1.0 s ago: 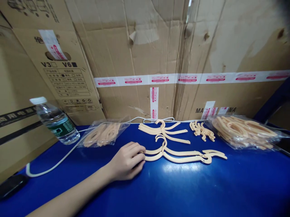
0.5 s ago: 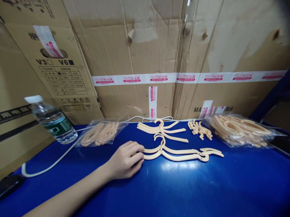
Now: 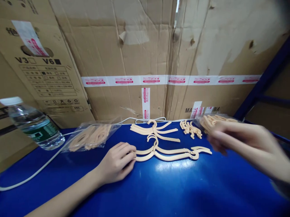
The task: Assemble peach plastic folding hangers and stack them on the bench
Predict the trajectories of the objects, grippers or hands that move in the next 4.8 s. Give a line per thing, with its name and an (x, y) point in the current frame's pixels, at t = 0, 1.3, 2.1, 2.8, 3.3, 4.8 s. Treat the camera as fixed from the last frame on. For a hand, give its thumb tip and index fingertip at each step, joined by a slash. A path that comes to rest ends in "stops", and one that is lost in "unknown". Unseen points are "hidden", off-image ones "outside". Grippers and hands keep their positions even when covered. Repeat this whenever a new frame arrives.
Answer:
peach plastic hanger body: (155, 133) (155, 132) (156, 130) (155, 152) (153, 148) (158, 152)
small curved peach hanger end piece: hidden hidden (202, 124) (194, 131) (191, 130) (193, 139)
left hand: (134, 157)/(136, 160) (141, 136)/(142, 132) (145, 130)/(145, 126) (136, 155)/(142, 154) (135, 155)/(141, 153) (136, 157)/(142, 155)

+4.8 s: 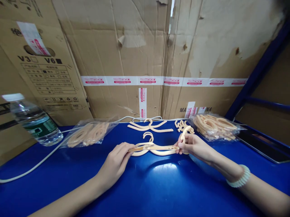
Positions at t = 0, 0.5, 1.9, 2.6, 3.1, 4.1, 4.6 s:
peach plastic hanger body: (152, 146) (150, 145) (143, 135) (151, 144) (152, 141) stops
small curved peach hanger end piece: (184, 134) (185, 133) (187, 135) (188, 145) (187, 141) hidden hidden
left hand: (131, 151)/(137, 150) (131, 151)/(137, 149) (129, 150)/(136, 147) (129, 155)/(131, 161) (128, 154)/(133, 154) (128, 152)/(136, 149) (128, 151)/(135, 149)
right hand: (175, 144)/(180, 145) (175, 142)/(179, 143) (192, 132)/(189, 131) (191, 150)/(194, 151) (192, 145)/(194, 146) (177, 149)/(174, 143) (177, 148)/(174, 144)

